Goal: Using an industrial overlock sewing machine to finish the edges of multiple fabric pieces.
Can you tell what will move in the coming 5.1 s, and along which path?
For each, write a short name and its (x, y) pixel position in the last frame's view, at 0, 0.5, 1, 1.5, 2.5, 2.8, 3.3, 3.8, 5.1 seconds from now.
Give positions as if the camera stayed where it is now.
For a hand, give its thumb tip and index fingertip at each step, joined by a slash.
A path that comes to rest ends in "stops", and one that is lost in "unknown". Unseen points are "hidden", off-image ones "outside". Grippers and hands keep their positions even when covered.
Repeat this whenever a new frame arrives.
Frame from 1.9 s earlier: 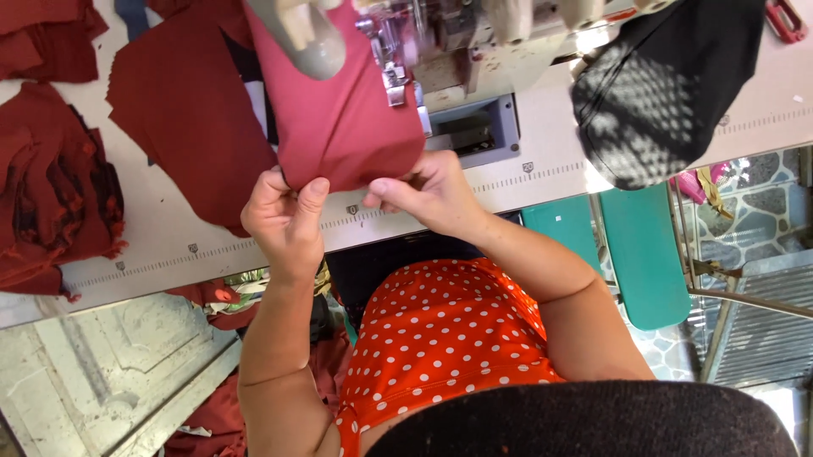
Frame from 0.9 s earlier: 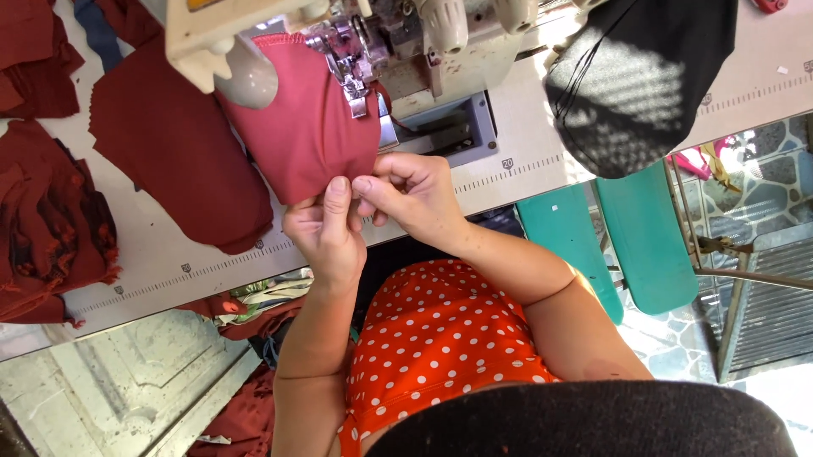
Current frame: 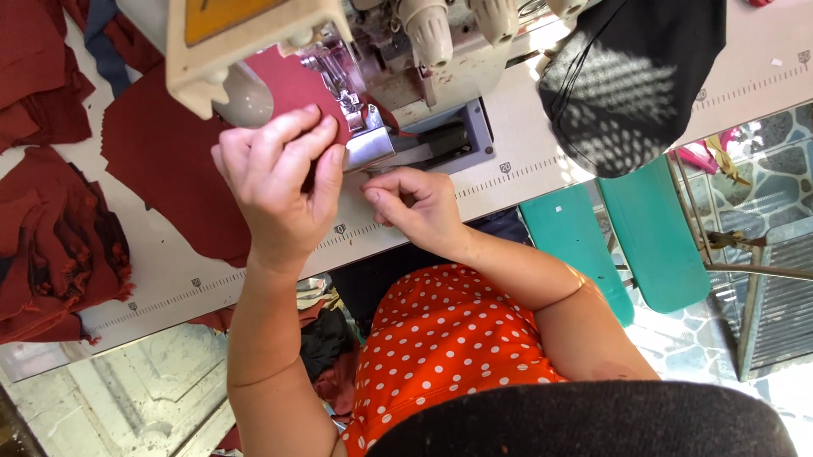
maroon fabric piece: (295, 95) (289, 122) (394, 140) (226, 199) (41, 261) outside stops
black fabric piece: (629, 86) (629, 86) (629, 86) (629, 86) (600, 90) (542, 131) (455, 233) (337, 186) (374, 162)
maroon fabric piece: (171, 165) (171, 165) (171, 165) (171, 165) (171, 165) (171, 165) (171, 165) (171, 165) (297, 233)
left hand: (338, 144)/(334, 121) (310, 85)/(221, 81) (378, 145)/(387, 131) (138, 168)/(136, 195) (87, 261)/(94, 252) (438, 227)/(451, 216) (481, 166)/(484, 146) (318, 147)/(298, 110) (322, 284)/(306, 293)
right hand: (369, 194)/(366, 192) (369, 199)/(365, 198) (373, 206)/(391, 215) (373, 202)/(369, 201) (599, 96)/(610, 104) (490, 186)/(498, 195) (450, 244)/(470, 214) (351, 233)/(368, 226) (293, 257)/(283, 236)

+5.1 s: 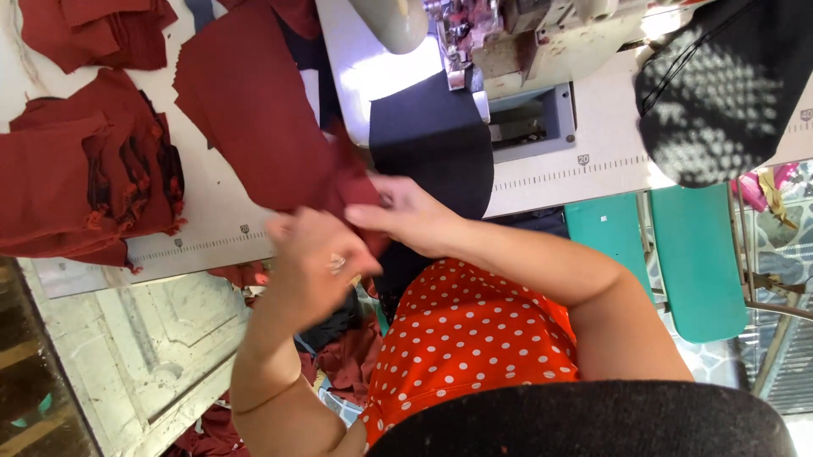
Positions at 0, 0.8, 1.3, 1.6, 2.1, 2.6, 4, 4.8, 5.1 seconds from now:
black fabric piece: (432, 146) (432, 146) (469, 119) (481, 137) hidden hidden hidden hidden hidden
maroon fabric piece: (349, 197) (429, 177) (421, 169) (423, 171) (415, 160) (384, 112) (398, 129) (379, 102) (378, 109)
left hand: (375, 249)/(356, 256) (430, 115)/(420, 114) (447, 95)/(427, 102) (457, 107)/(445, 105) (447, 68)/(437, 67) (330, 112)/(311, 81) (377, 210)/(369, 213) (395, 172)/(393, 162) (395, 173)/(397, 166)
right hand: (349, 218)/(339, 196) (468, 192)/(468, 159) (460, 184)/(490, 194) (454, 210)/(478, 219) (453, 180)/(486, 195) (436, 188)/(441, 195) (451, 205)/(444, 210) (426, 174)/(420, 169) (432, 177)/(424, 166)

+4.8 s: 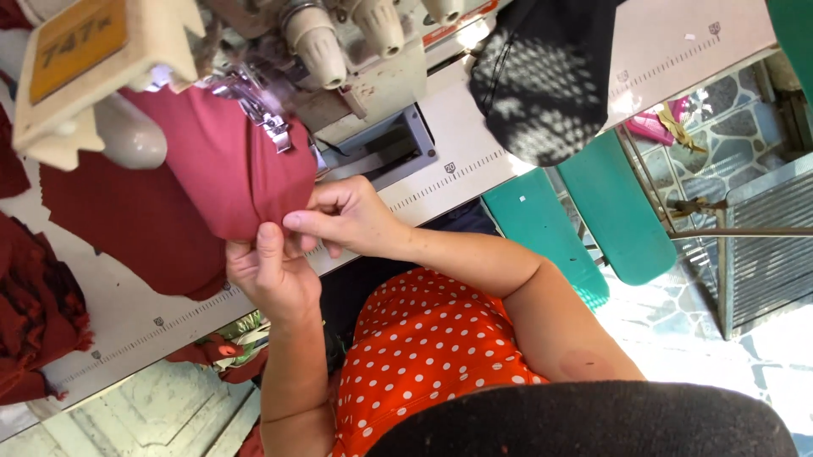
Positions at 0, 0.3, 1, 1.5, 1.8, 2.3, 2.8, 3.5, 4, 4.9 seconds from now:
maroon fabric piece: (241, 159) (242, 166) (241, 143) (194, 118) (175, 103) (280, 179) (299, 189) outside outside outside
black fabric piece: (540, 79) (540, 79) (540, 79) (540, 79) (540, 79) (540, 79) (540, 79) (540, 79) (528, 56) (436, 187)
left hand: (267, 224)/(264, 214) (275, 222)/(275, 215) (286, 202)/(281, 188) (265, 161)/(265, 152) (197, 128)/(199, 131) (280, 180)/(265, 175) (269, 185)/(258, 165) outside unknown
right hand: (290, 220)/(284, 216) (297, 220)/(287, 212) (293, 215)/(303, 230) (315, 193)/(310, 196) (314, 201)/(308, 197) (316, 205)/(311, 201) (322, 205)/(316, 208) (353, 201)/(346, 197) (493, 103)/(503, 102) (398, 246)/(395, 237)

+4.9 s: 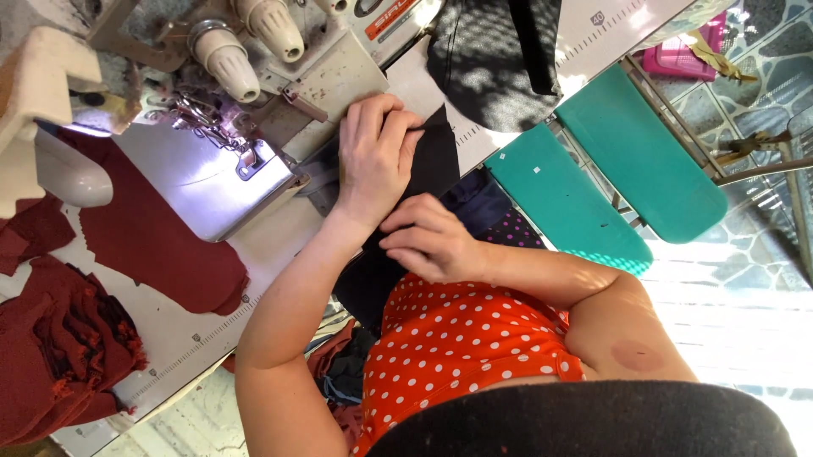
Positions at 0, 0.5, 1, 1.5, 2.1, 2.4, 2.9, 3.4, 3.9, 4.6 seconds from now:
black fabric piece: (413, 184) (309, 246) (276, 219) (266, 203) (266, 203) (266, 203) (266, 203) (266, 203) hidden hidden
maroon fabric piece: (159, 241) (159, 241) (159, 241) (147, 230) (231, 289) (260, 297) (290, 222) (296, 213) (289, 218) (282, 214)
left hand: (422, 127)/(416, 124) (288, 221)/(260, 205) (219, 179)/(223, 168) (171, 239)/(154, 240) (261, 318)/(230, 311) (257, 287)/(233, 267) (238, 194)/(213, 176) (211, 178)/(227, 177) (237, 167)/(229, 184) (234, 155)/(224, 168)
right hand: (388, 247)/(384, 239) (327, 258)/(342, 248) (302, 230)/(315, 229) (410, 281)/(409, 279) (222, 299)/(215, 295) (267, 300)/(240, 264) (320, 229)/(326, 233) (324, 221)/(329, 219) (327, 215)/(355, 213) (326, 226)/(357, 222)

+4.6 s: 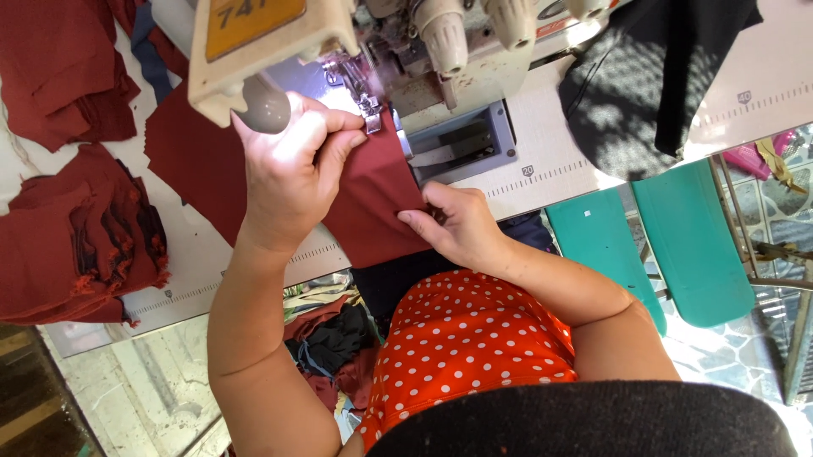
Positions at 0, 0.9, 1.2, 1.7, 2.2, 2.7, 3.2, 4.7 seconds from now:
maroon fabric piece: (375, 190) (344, 179) (348, 194) (347, 190) (329, 155) (336, 146) (334, 151) (305, 134)
left hand: (364, 120)/(351, 131) (337, 235)/(324, 196) (369, 266)/(363, 242) (365, 271)/(367, 258) (334, 226)/(323, 229) (339, 205)/(335, 197) (354, 203)/(364, 219) (321, 100)/(248, 59)
right hand: (404, 213)/(436, 220) (391, 258)/(389, 256) (404, 256)/(398, 249) (409, 262)/(408, 261) (381, 216)/(384, 217) (363, 219)/(367, 216) (370, 207)/(370, 212) (392, 195)/(386, 193)

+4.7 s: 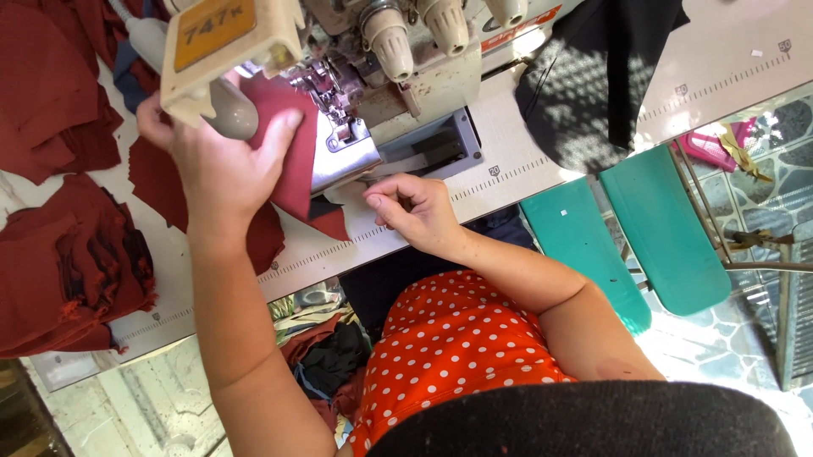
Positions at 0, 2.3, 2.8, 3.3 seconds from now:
maroon fabric piece: (286, 146) hidden (136, 282) (136, 282)
black fabric piece: (594, 83) (588, 79) (600, 99) (599, 93)
left hand: (300, 116)/(230, 82) (85, 241)/(68, 238) (512, 150)/(528, 123) (516, 143)/(527, 124)
right hand: (373, 200)/(368, 199) (569, 106)/(577, 110) (492, 164)/(505, 166) (514, 162)/(522, 171)

